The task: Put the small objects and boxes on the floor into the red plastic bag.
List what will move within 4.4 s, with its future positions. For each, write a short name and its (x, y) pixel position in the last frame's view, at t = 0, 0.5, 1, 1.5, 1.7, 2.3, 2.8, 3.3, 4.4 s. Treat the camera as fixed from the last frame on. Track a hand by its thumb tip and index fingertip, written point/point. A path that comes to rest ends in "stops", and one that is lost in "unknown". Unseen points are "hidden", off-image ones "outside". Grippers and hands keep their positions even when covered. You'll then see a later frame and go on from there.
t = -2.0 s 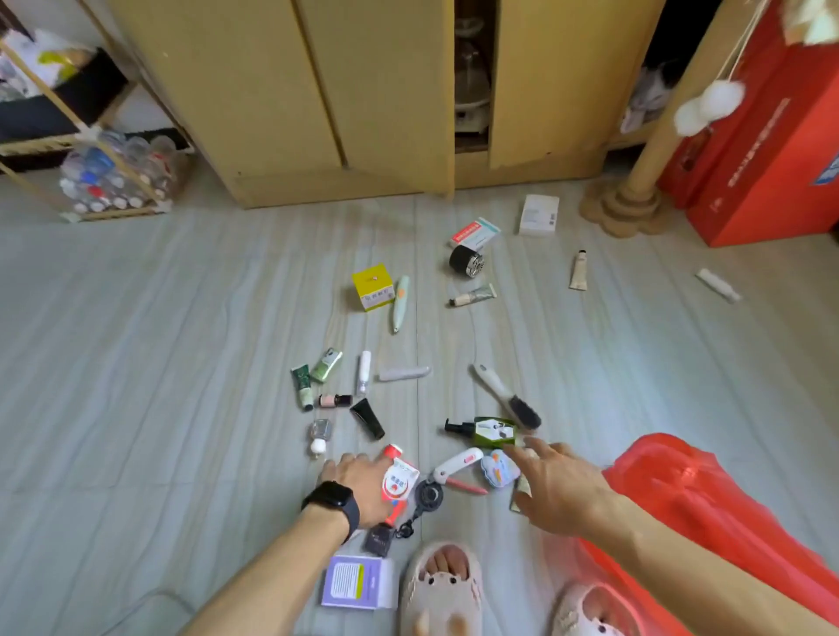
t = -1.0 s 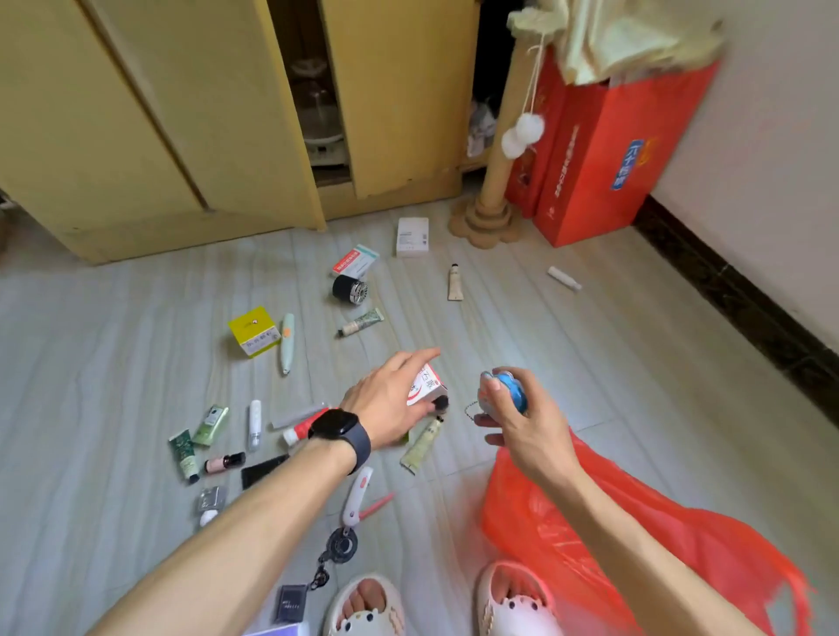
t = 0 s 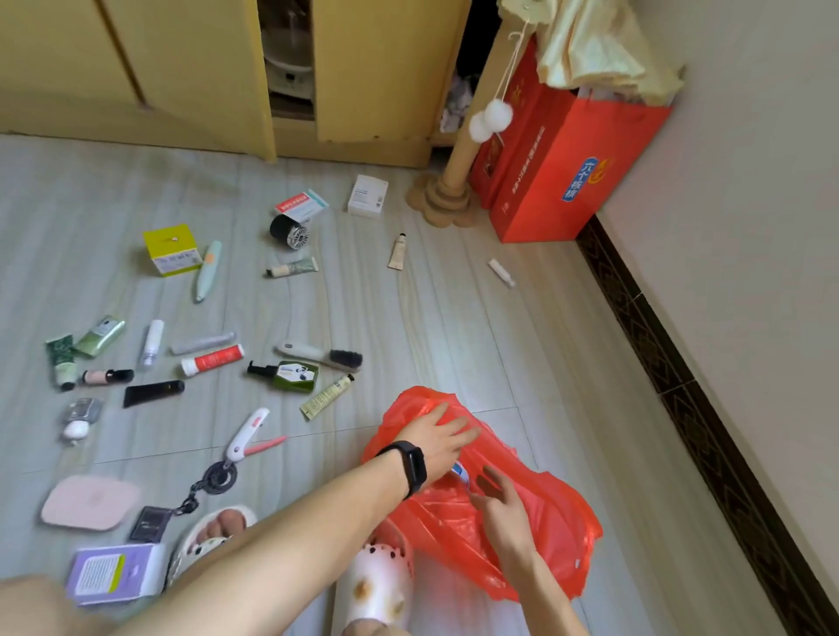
small red and white box: (441, 429) (419, 451) stops
purple box: (115, 573) (115, 573) (115, 573) (204, 457) (220, 453) (210, 444) (256, 339) (485, 392) (446, 498)
black retractable badge reel with tag: (219, 477) (219, 477) (219, 477) (239, 438) (240, 428) (299, 444) (336, 373) (522, 424) (431, 493)
white and pink folding tool: (248, 434) (248, 434) (248, 434) (261, 420) (266, 416) (298, 490) (362, 391) (550, 448) (468, 494)
pink oval case: (90, 502) (90, 502) (90, 502) (153, 417) (161, 414) stops
left hand: (441, 458)/(463, 438) (221, 334)/(260, 294) (87, 628)/(131, 497) (196, 485)/(187, 433) (188, 495)/(182, 442) (196, 453)/(192, 428) (251, 372)/(232, 325) (504, 437)/(479, 390) (404, 445)/(442, 426)
right hand: (472, 503)/(481, 471) (341, 385)/(332, 348) (197, 471)/(173, 426) (235, 483)/(241, 438) (259, 453)/(253, 439) (308, 454)/(314, 439) (325, 339)/(337, 340) (531, 395)/(534, 398) (480, 506)/(480, 519)

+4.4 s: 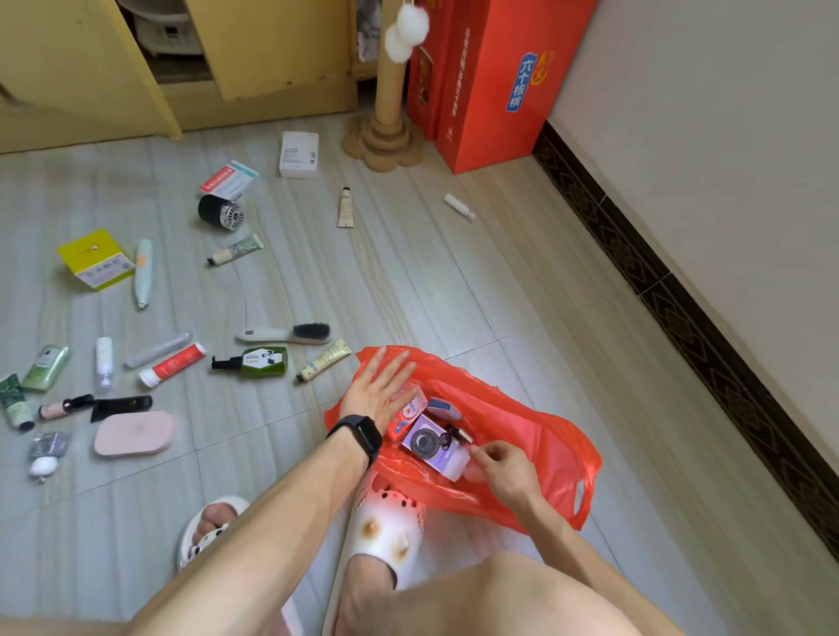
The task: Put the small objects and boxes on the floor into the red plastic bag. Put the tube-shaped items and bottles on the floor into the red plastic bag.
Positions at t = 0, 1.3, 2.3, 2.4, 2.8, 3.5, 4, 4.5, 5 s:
white and pink folding tool: (461, 435) hidden (472, 407) stops
pink oval case: (135, 433) (135, 433) (193, 421) (181, 387) (350, 303) (406, 400) (431, 443) stops
yellow-green cream tube: (324, 361) (324, 361) (273, 394) (283, 374) (453, 358) (501, 425) (474, 438) stops
black tube: (122, 407) (122, 407) (177, 403) (212, 356) (212, 349) (213, 338) stops
red plastic bag: (478, 439) (478, 439) (478, 439) (478, 439) (478, 439) (478, 439) (483, 425) (438, 402) (438, 402)
left hand: (384, 405)/(419, 377) (66, 467)/(79, 405) (184, 437)/(168, 405) (174, 403)/(158, 371) (334, 338)/(326, 277) (434, 427)/(447, 395) (393, 444)/(420, 373) (136, 329)/(151, 280) outside
right hand: (472, 445)/(475, 457) (260, 354)/(259, 332) (254, 404)/(272, 396) (262, 389)/(279, 382) (435, 378)/(441, 365) (500, 405)/(499, 424) (546, 461)/(547, 400) (364, 382)/(369, 325) (188, 349)/(188, 291)

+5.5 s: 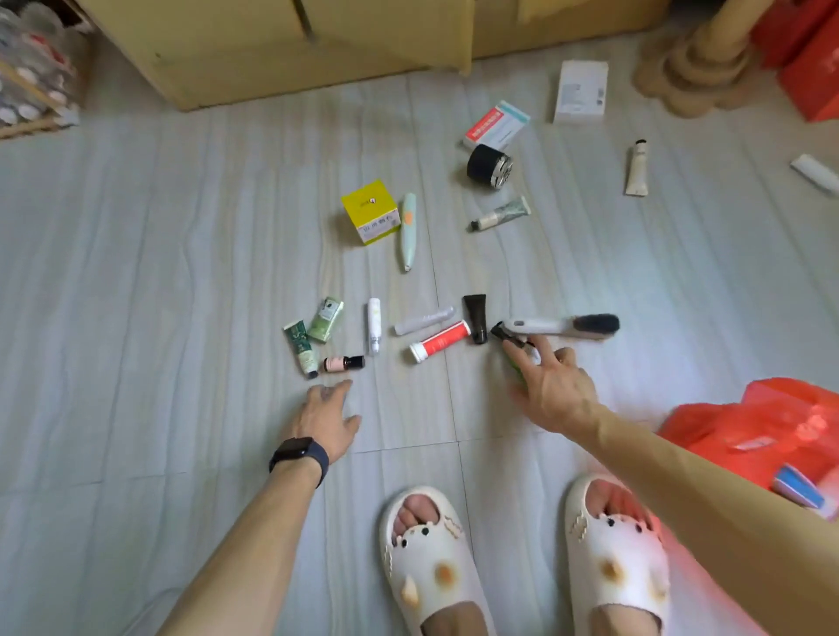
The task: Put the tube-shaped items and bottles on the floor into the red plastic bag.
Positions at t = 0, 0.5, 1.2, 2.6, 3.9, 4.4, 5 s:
small clear bottle with white cap: (362, 385) (402, 357) outside hidden hidden hidden hidden
green pump bottle: (522, 354) (538, 413) outside hidden outside stops
red tube with white cap: (440, 341) (440, 341) (440, 341) (440, 341) (601, 318) outside (784, 519)
white brush with dark bristles: (562, 325) (562, 325) (562, 325) (562, 325) (751, 415) outside hidden
left hand: (354, 416)/(348, 382) (404, 364)/(419, 356) outside (336, 325)/(334, 264) (607, 317)/(624, 286) outside (726, 467)/(824, 420)
right hand: (519, 388)/(508, 344) (544, 448)/(530, 404) outside (576, 297)/(560, 225) (778, 444)/(770, 401) outside outside

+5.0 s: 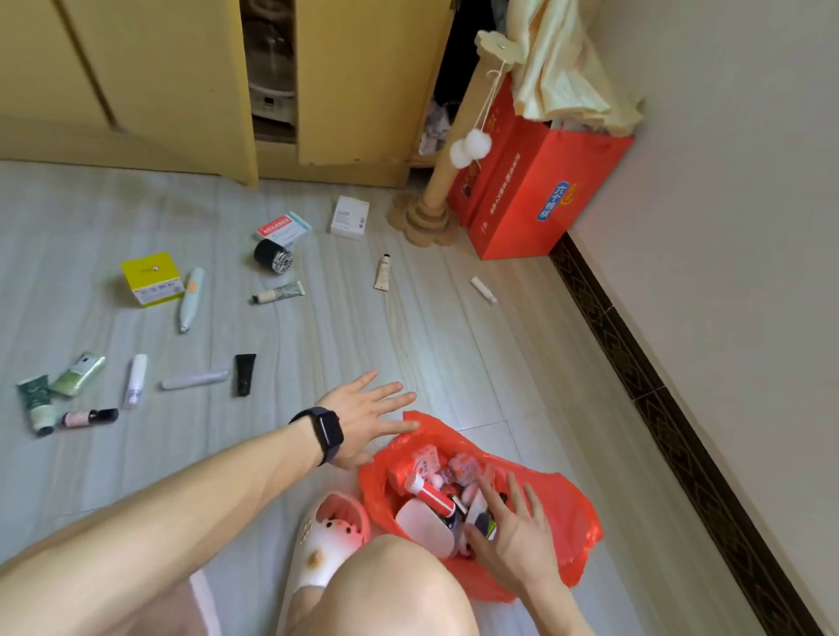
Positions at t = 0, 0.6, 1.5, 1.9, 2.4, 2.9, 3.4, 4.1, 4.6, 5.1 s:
black tube: (244, 374) (244, 374) (227, 366) (257, 370) (257, 370) (257, 370) (257, 370) (257, 370) (266, 383) (313, 317)
small pink bottle with black cap: (89, 418) (89, 418) (118, 418) (151, 353) (386, 396) hidden hidden hidden hidden hidden
slim translucent tube: (194, 380) (194, 380) (190, 378) (256, 355) (461, 464) (465, 488) hidden hidden hidden hidden
dark green tube: (38, 404) (38, 404) (38, 404) (38, 404) (38, 404) (38, 404) (38, 404) (38, 404) (121, 409) (150, 349)
left hand: (373, 453)/(419, 414) (72, 338)/(88, 278) (117, 426)/(107, 415) (161, 357)/(145, 356) (390, 397)/(382, 381) (426, 461)/(461, 443) (370, 395)/(401, 340) (83, 405)/(64, 359) (127, 427)/(105, 397) (126, 364)/(155, 337)
right hand: (465, 518)/(482, 469) (225, 370)/(202, 308) (214, 384)/(222, 369) (277, 347)/(286, 349) (453, 486)/(440, 497) (462, 535)/(502, 504) (431, 458)/(441, 411) (211, 354)/(194, 320) (251, 393)/(274, 363) (318, 328)/(303, 297)

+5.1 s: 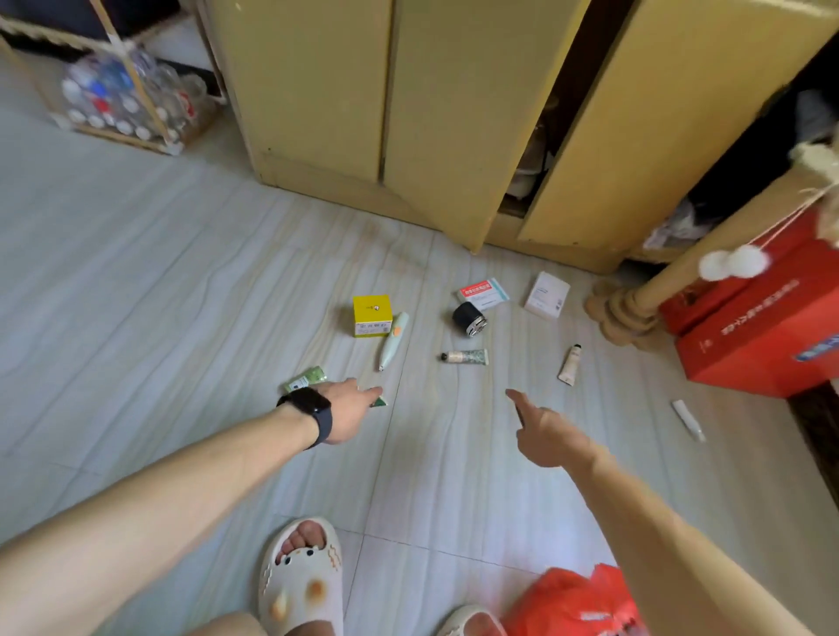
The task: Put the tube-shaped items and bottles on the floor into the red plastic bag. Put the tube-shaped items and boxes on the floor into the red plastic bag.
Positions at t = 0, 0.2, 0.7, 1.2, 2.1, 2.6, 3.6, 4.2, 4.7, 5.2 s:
black tube: (519, 413) (629, 409) hidden hidden hidden hidden hidden hidden hidden hidden
dark green tube: (376, 400) (497, 375) (573, 540) outside hidden hidden hidden hidden hidden hidden
light green flat bottle: (304, 380) (304, 380) (304, 380) (304, 380) (304, 380) (313, 378) (666, 469) outside outside hidden
slim white bottle: (345, 404) (345, 404) (345, 404) (345, 404) (345, 404) (357, 406) (740, 562) outside outside hidden
left hand: (356, 407)/(379, 386) (478, 380)/(508, 354) unknown
right hand: (526, 429)/(513, 387) (621, 423)/(616, 368) unknown

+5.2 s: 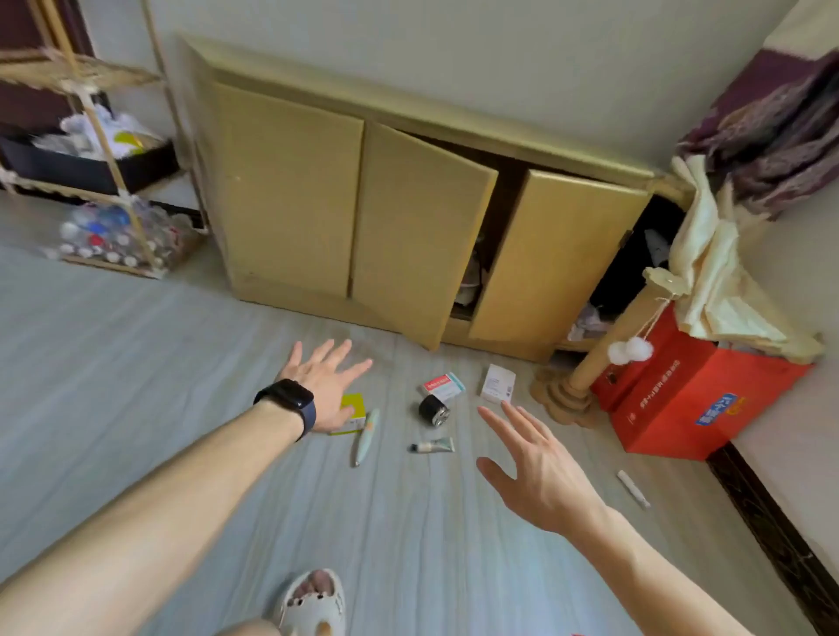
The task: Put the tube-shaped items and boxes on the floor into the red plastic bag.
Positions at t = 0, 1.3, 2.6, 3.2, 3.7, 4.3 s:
mint green pen-shaped device: (367, 437) (377, 462) outside outside hidden hidden
pale patterned tube with black cap: (433, 446) (421, 512) outside outside hidden hidden
left hand: (356, 406)/(371, 354) (371, 471)/(386, 471) outside (488, 456)/(513, 418) (335, 440)/(343, 399) (357, 422)/(367, 395)
right hand: (480, 458)/(485, 402) (424, 508)/(416, 509) outside (579, 523)/(579, 485) (436, 452)/(432, 422) (426, 415)/(433, 390)

